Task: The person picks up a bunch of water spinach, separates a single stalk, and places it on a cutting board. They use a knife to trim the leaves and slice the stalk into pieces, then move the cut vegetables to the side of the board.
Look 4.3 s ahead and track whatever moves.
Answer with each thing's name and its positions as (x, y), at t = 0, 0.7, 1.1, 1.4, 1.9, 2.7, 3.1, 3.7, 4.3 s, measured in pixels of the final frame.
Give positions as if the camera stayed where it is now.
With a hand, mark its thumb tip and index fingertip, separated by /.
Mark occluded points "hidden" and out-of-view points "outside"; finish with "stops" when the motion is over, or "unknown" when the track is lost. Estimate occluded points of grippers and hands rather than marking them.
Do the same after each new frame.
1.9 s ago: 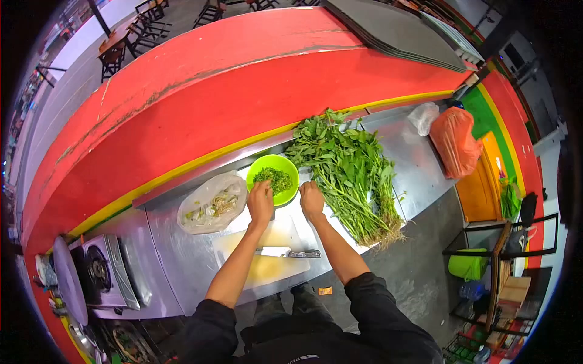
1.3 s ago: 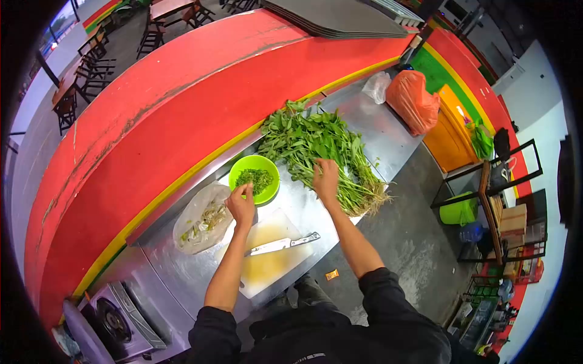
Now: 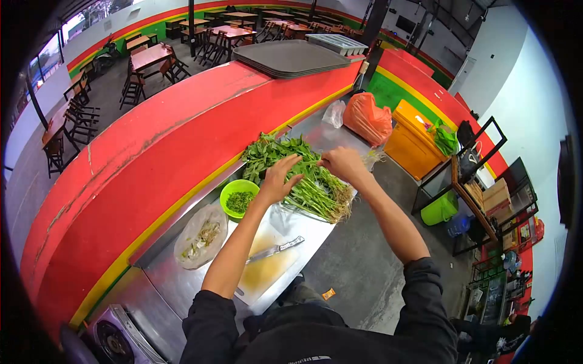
long leafy water spinach stalk: (317, 163) (313, 148) (321, 125) (283, 188) (244, 263) (228, 283) (230, 261) (227, 230) (229, 259)
thin water spinach sprig: hidden hidden (315, 147) (293, 198) (287, 251) (274, 239) (281, 233) (293, 220) hidden
left hand: (303, 174)/(300, 155) (297, 150)/(297, 145) (295, 122)/(296, 116) (263, 191)/(263, 189) (243, 264)/(239, 261) (258, 227)/(263, 223) (257, 219)/(260, 217) (245, 208)/(243, 205) (249, 234)/(250, 236)
right hand: (318, 162)/(328, 161) (317, 145)/(326, 143) (342, 131)/(343, 125) (318, 174)/(318, 169) (268, 228)/(268, 226) (258, 220)/(258, 205) (268, 212)/(267, 196) (295, 170)/(291, 164) (319, 200)/(317, 204)

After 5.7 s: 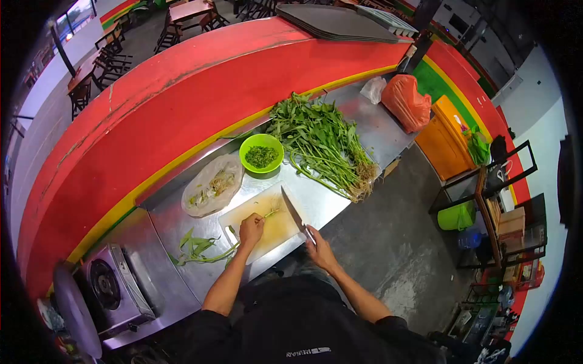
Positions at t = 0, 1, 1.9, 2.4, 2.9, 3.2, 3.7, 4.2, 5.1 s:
kitchen knife: (298, 218) (281, 238) (297, 221) (302, 224) (295, 214) (303, 213) (313, 209) (281, 208) (276, 223)
long leafy water spinach stalk: (230, 252) (225, 253) (234, 248) (234, 248) (233, 251) (233, 247) (232, 221) (235, 213) (245, 218)
water spinach root end: hidden (273, 204) (262, 206) (220, 185) hidden hidden hidden hidden hidden
left hand: (264, 217)/(261, 218) (262, 220)/(260, 221) (270, 213)/(268, 203) (231, 189)/(226, 183) (265, 234)/(263, 226) (262, 221)/(259, 217) (269, 211)/(270, 208) (271, 224)/(271, 223) (276, 235)/(278, 237)
right hand: (309, 239)/(309, 225) (292, 256)/(290, 240) (300, 241)/(300, 236) (304, 245)/(306, 241) (299, 234)/(299, 231) (304, 234)/(304, 232) (311, 232)/(310, 236) (282, 236)/(288, 233) (283, 242)/(289, 242)

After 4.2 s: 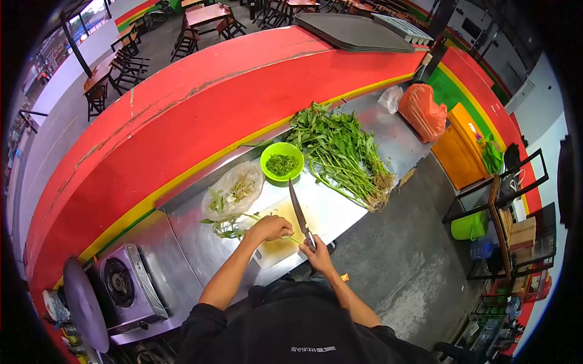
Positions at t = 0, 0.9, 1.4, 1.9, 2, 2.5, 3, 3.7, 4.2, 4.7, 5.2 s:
kitchen knife: (301, 217) (295, 230) (312, 244) (315, 250) (316, 252) (317, 254) (314, 251) (316, 242) (317, 251) (316, 248) (321, 248)
long leafy water spinach stalk: (257, 220) (265, 224) (278, 222) (279, 224) (279, 224) (280, 224) (275, 222) (267, 229) (274, 232) (275, 229) (276, 228)
left hand: (291, 232)/(290, 230) (294, 242)/(296, 244) (298, 242)/(294, 239) (292, 245)/(289, 243) (293, 246)/(289, 244) (293, 245)/(290, 243) (291, 246)/(286, 243) (298, 256)/(292, 256) (303, 258)/(297, 259) (305, 254)/(299, 255) (304, 247)/(297, 248)
right hand: (300, 243)/(307, 241) (301, 249)/(307, 249) (329, 253)/(324, 254) (332, 256)/(329, 260) (333, 256)/(331, 261) (334, 256)/(329, 262) (330, 254)/(329, 259) (334, 249)/(331, 254) (335, 257)/(332, 261) (334, 256)/(333, 261) (338, 254)/(338, 261)

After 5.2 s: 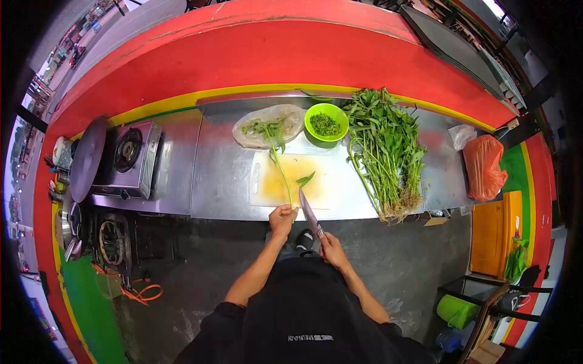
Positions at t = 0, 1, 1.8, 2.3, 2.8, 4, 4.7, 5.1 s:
left hand: (298, 208)/(291, 205) (298, 213)/(292, 211) (296, 214)/(291, 211) (296, 214)/(293, 211) (291, 222)/(292, 215) (297, 224)/(294, 222) stops

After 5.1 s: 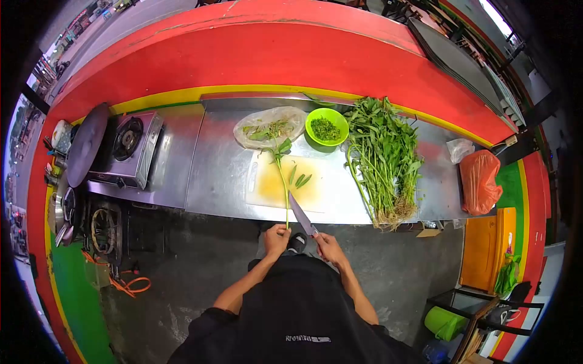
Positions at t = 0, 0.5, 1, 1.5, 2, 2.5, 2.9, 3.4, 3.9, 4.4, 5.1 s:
long leafy water spinach stalk: (282, 179) (282, 180) (282, 179) (281, 178) (278, 179) (284, 188) (277, 192) (287, 191) stops
left hand: (289, 228)/(286, 226) (288, 229)/(285, 226) (287, 229)/(285, 226) (287, 228)/(286, 226) (285, 234)/(279, 230) (281, 248)/(273, 244) (280, 243)/(274, 239) (283, 240)/(284, 237) stops

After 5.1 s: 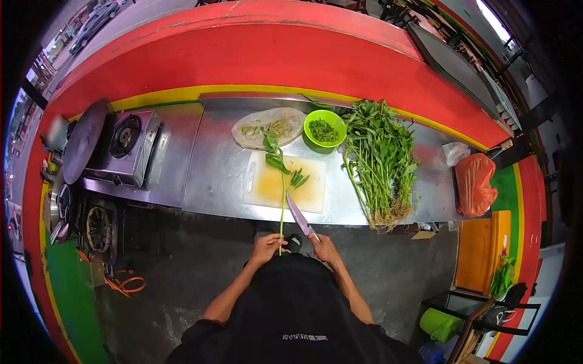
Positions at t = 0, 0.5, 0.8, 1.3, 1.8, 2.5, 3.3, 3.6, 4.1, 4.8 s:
long leafy water spinach stalk: (283, 188) (283, 190) (283, 190) (282, 186) (279, 191) (277, 195) (284, 202) stops
left hand: (282, 238)/(283, 234) (284, 236)/(286, 232) (286, 235)/(286, 230) (275, 238)/(272, 234) (268, 249)/(261, 243) (272, 242)/(271, 244) (288, 246)/(284, 250) (286, 245)/(281, 248) (287, 246)/(283, 249) (276, 245)/(272, 246)

